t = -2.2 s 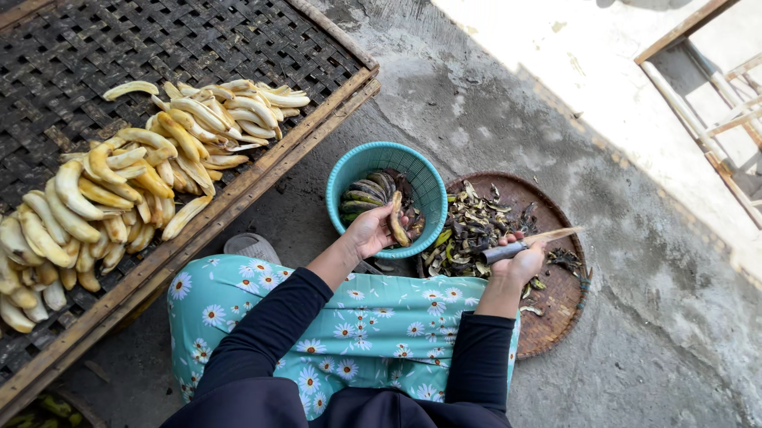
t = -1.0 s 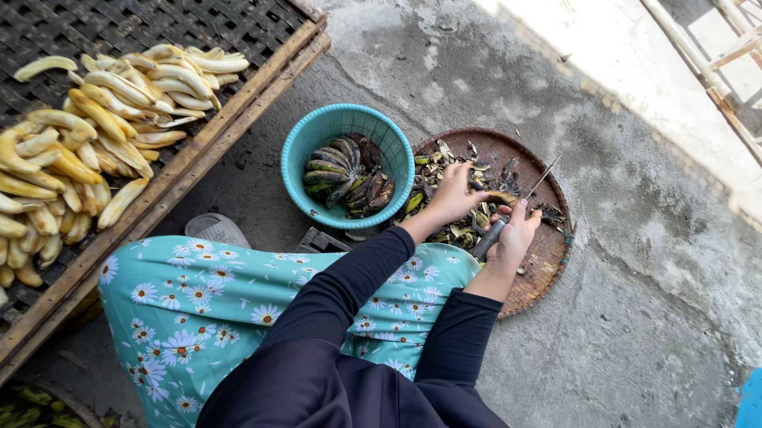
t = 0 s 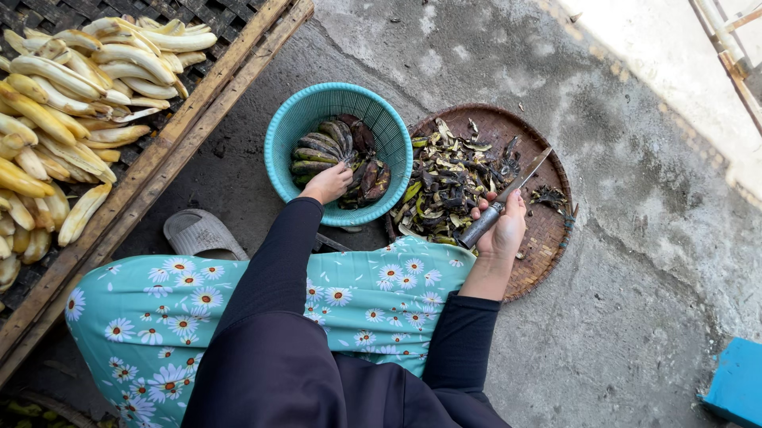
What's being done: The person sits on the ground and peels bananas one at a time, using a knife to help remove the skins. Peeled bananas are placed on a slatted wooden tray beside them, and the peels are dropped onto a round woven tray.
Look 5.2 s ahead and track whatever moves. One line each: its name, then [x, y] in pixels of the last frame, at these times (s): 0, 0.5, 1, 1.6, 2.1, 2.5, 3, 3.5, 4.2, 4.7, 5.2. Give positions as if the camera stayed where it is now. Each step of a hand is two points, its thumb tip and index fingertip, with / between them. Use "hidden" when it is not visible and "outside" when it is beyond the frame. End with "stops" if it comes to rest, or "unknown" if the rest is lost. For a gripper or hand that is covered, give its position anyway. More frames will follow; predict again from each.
knife: [505, 199] [499, 190] [419, 182] [360, 166] [371, 161] [396, 173] [390, 181] [520, 209] [348, 185] [348, 183] [360, 181]
dark green-brown banana: hidden [348, 154] [359, 137] [349, 161] [356, 173] [354, 165] [324, 133] [317, 118] [340, 146] [334, 151] [365, 165]
left hand: [335, 188]/[342, 179] [347, 161]/[343, 151] [360, 144]/[374, 147] [355, 176]/[353, 146] [360, 179]/[360, 159] [358, 169]/[369, 158] [330, 138]/[328, 115] [315, 133]/[309, 95] [345, 156]/[334, 127] [347, 166]/[320, 140] [356, 174]/[361, 141]
right hand: [520, 193]/[511, 194] [512, 183]/[505, 186] [412, 174]/[426, 140] [366, 189]/[375, 156] [371, 180]/[380, 160] [411, 161]/[385, 173] [404, 164]/[377, 183] [550, 206]/[525, 189] [354, 202]/[361, 159] [356, 200]/[368, 165] [373, 197]/[372, 182]

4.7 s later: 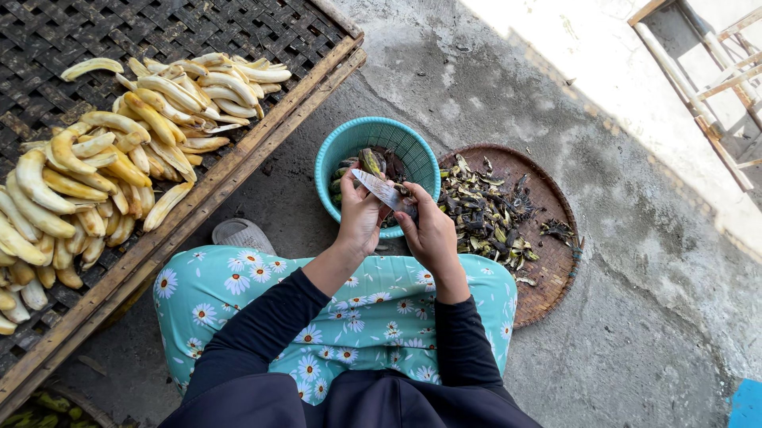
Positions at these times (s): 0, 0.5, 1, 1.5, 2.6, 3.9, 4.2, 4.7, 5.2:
knife: [391, 197] [400, 197] [467, 167] [504, 174] [419, 183] [424, 193] [419, 209] [419, 209] [444, 192]
dark green-brown banana: [375, 172] [402, 185] [413, 213] [400, 201] [395, 194] [390, 190] [384, 194] [390, 199] [400, 193]
left hand: [387, 184]/[361, 163] [395, 191]/[398, 165] [404, 217]/[420, 202] [407, 192]/[408, 181] [398, 191]/[399, 179] [371, 171]/[393, 172] [396, 186]/[388, 178] [403, 197]/[394, 182] [392, 189]/[398, 175]
right hand: [396, 212]/[409, 183] [411, 210]/[409, 199] [469, 179]/[470, 177] [495, 179]/[495, 183] [404, 198]/[405, 192] [409, 199]/[407, 198] [402, 208]/[403, 200] [403, 206]/[403, 202] [424, 194]/[423, 193]

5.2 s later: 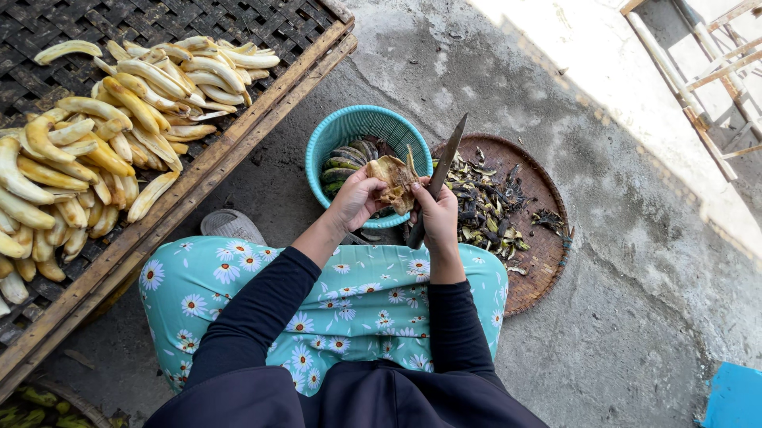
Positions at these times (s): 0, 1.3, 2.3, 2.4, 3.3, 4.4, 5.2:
knife: [436, 182] [552, 245] [557, 237] [554, 236] [545, 223] [487, 196] [427, 164]
dark green-brown banana: [392, 183] [510, 196] hidden hidden hidden hidden hidden
bunch of unpeeled bananas: [346, 165] [346, 165] [346, 165] [346, 165] [363, 166] [364, 182] [372, 184]
left hand: [383, 179]/[390, 165] [513, 193]/[512, 187] [374, 183]/[376, 171] [367, 184]/[372, 168] [351, 160]/[358, 139] [389, 174]/[390, 155] [399, 129]/[394, 122]
right hand: [417, 184]/[415, 183] [555, 226]/[565, 227] [546, 222]/[551, 220] [544, 221]/[549, 220] [532, 212]/[536, 209] [472, 191]/[472, 187] [425, 179]/[431, 158]

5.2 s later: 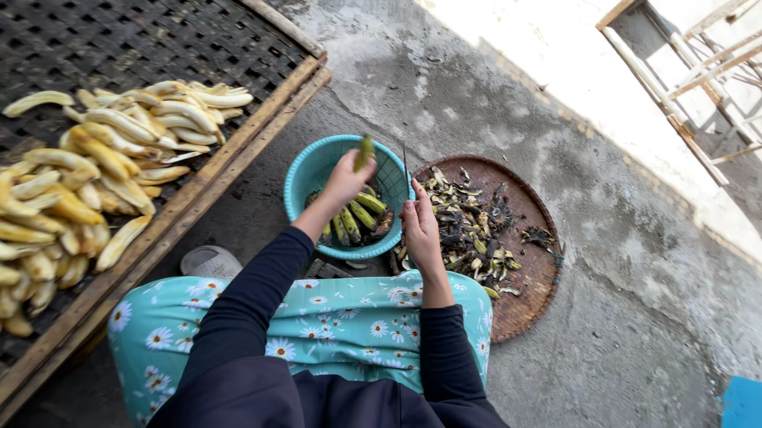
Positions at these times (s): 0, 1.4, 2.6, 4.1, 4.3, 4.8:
knife: [408, 190] [372, 200] [487, 218] [407, 213] [406, 216] [442, 211]
small green banana: [363, 155] [347, 204] [337, 192] [363, 209] [362, 213] [354, 213]
left hand: [379, 157]/[374, 150] [357, 214]/[363, 196] [327, 184]/[340, 175] [367, 212]/[366, 197] [366, 217]/[369, 198] [356, 211]/[356, 186]
right hand: [407, 205]/[413, 183] [375, 217]/[379, 199] [485, 214]/[493, 218] [397, 211]/[390, 214] [400, 209]/[389, 212] [435, 204]/[426, 205]

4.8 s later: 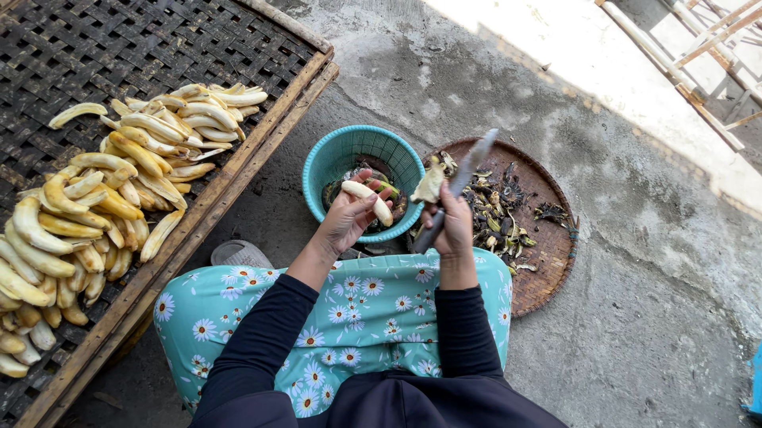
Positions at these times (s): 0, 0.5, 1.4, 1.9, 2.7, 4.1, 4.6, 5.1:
knife: [455, 190] [421, 196] [337, 223] [337, 226] [342, 222] [348, 198] [398, 177] [440, 177]
small green banana: [370, 199] [386, 210] [320, 192] [322, 193] [313, 191] [346, 207] [315, 188] [94, 164]
left hand: [372, 196]/[370, 173] [388, 210]/[394, 200] [296, 169]/[312, 156] [302, 169]/[317, 164] [289, 163]/[304, 159] [336, 183]/[346, 174] [331, 167]/[326, 163] [131, 121]/[84, 113]
right hand: [448, 184]/[439, 186] [406, 201]/[402, 196] [351, 234]/[344, 200] [349, 236]/[341, 203] [352, 234]/[343, 201] [363, 213]/[356, 183] [405, 194]/[418, 157] [442, 191]/[463, 162]

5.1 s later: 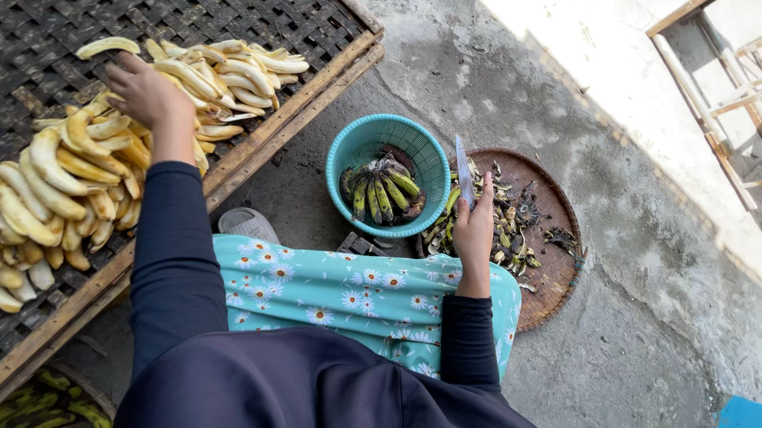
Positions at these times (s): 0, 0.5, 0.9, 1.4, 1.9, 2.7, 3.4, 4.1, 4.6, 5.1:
knife: [466, 184] [475, 190] [467, 185] [437, 179] [403, 183] [438, 197] [430, 208] [505, 197] [441, 196] [485, 207]
small green banana: [119, 105] [147, 98] stops
small green banana: hidden hidden [403, 168] [411, 160] [378, 173] [379, 162] [395, 177] [391, 191] [404, 202] [361, 173]
left hand: [160, 65]/[113, 47] [408, 193]/[416, 166] [413, 159]/[404, 157] [418, 172]/[429, 152] [388, 186]/[395, 172] [371, 162]/[376, 142] [393, 176]/[399, 159] [395, 186]/[401, 176] [415, 208]/[411, 193] [339, 160]/[354, 156]
right hand: [464, 199]/[492, 173] [473, 206]/[498, 186] [463, 204]/[488, 186] [437, 193]/[455, 167] [409, 206]/[414, 177] [452, 188]/[432, 195] [412, 207]/[422, 184] [482, 195]/[497, 186] [423, 200]/[421, 198] [472, 194]/[471, 199]

